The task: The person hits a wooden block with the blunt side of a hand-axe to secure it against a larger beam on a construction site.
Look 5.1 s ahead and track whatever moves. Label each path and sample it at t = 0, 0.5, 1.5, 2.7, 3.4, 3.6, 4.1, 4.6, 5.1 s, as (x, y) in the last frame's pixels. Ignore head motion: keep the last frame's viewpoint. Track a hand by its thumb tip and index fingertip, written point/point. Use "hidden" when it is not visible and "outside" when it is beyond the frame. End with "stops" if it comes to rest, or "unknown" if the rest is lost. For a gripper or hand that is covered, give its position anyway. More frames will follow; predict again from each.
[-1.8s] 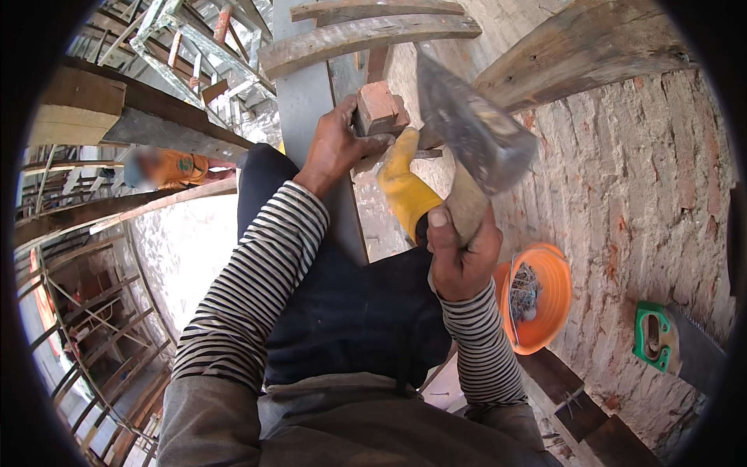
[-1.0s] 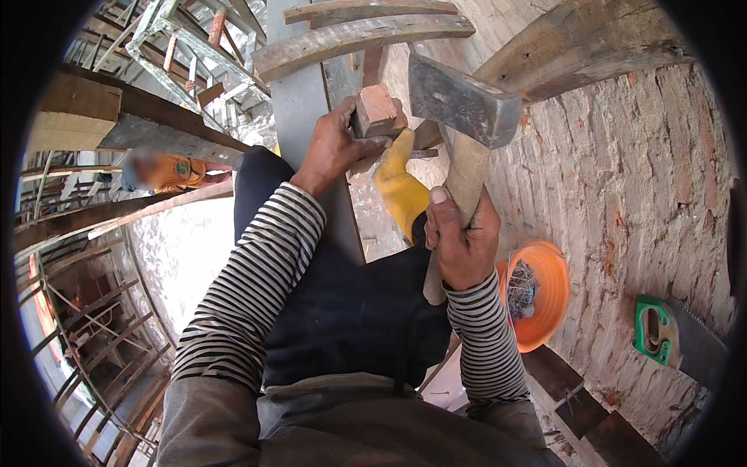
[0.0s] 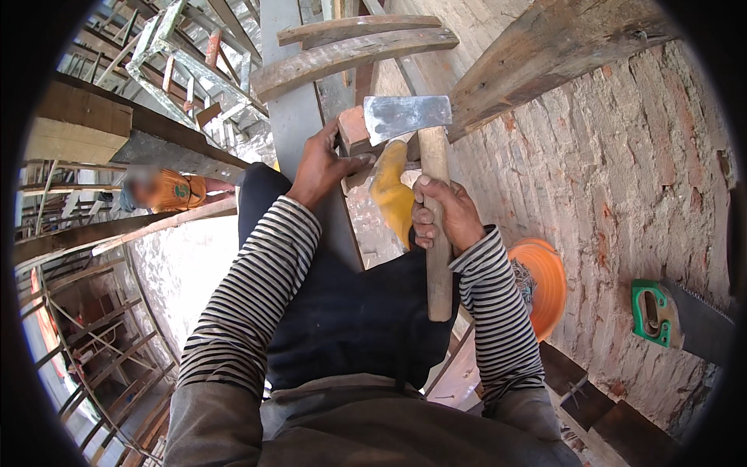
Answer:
hand axe with wooden handle: (434, 163) (414, 174) (446, 193) (424, 186) (430, 173) (432, 167) (439, 177) (450, 187) (435, 154)
notched reddish wooden block: (356, 138) (354, 138) (374, 161) (366, 140) (362, 138) (355, 137) (367, 136) (370, 137) (364, 137)
left hand: (367, 162)/(355, 120) (365, 160)/(351, 121) (380, 181)/(363, 148) (375, 162)/(360, 129) (368, 160)/(360, 122) (365, 160)/(355, 123) (373, 158)/(358, 123) stops
right hand: (415, 180)/(410, 196) (393, 202)/(404, 197) (429, 207)/(424, 216) (406, 218)/(418, 201) (413, 196)/(410, 201) (416, 189)/(411, 197) (425, 197)/(413, 199) (420, 208)/(424, 195) (425, 171)/(412, 189)

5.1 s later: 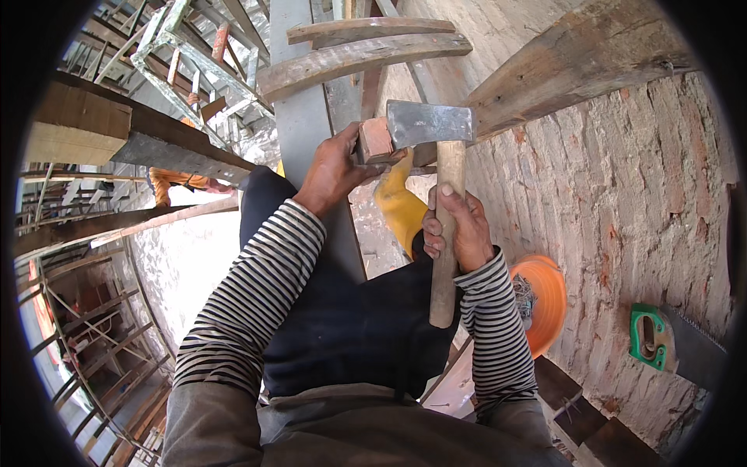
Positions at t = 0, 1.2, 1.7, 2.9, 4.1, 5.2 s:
hand axe with wooden handle: (451, 170) (447, 180) (437, 190) (446, 186) (440, 185) (472, 178)
notched reddish wooden block: (377, 145) (374, 151) (383, 150) (383, 162) (356, 163) (348, 163)
left hand: (383, 170)/(371, 133) (384, 174)/(371, 140) (391, 174)/(377, 136) (387, 183)/(379, 146) (360, 182)/(354, 146) (350, 186)/(343, 152)
right hand: (439, 187)/(424, 204) (436, 195)/(425, 206) (418, 218)/(423, 212) (431, 204)/(421, 210) (424, 215)/(416, 203) (445, 208)/(420, 192)

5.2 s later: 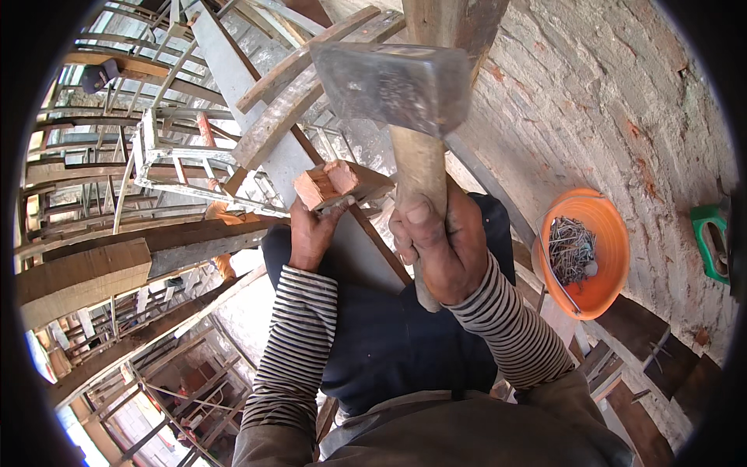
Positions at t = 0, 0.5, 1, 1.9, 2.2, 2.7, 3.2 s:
hand axe with wooden handle: (418, 158) (369, 185) (393, 150) (477, 180) (497, 200) (526, 268) (589, 261)
notched reddish wooden block: (341, 187) (338, 192) (341, 192) (327, 169) (206, 175) outside (282, 404)
left hand: (351, 206)/(332, 179) (354, 204)/(339, 177) (351, 204)/(332, 176) (341, 181)/(305, 143) (125, 236)/(155, 98) unknown
right hand: (390, 207)/(380, 196) (367, 216)/(376, 202) (382, 200)/(377, 186) (438, 224)/(453, 205) (435, 268)/(465, 209) (473, 326)/(495, 265) (584, 285)/(595, 265)

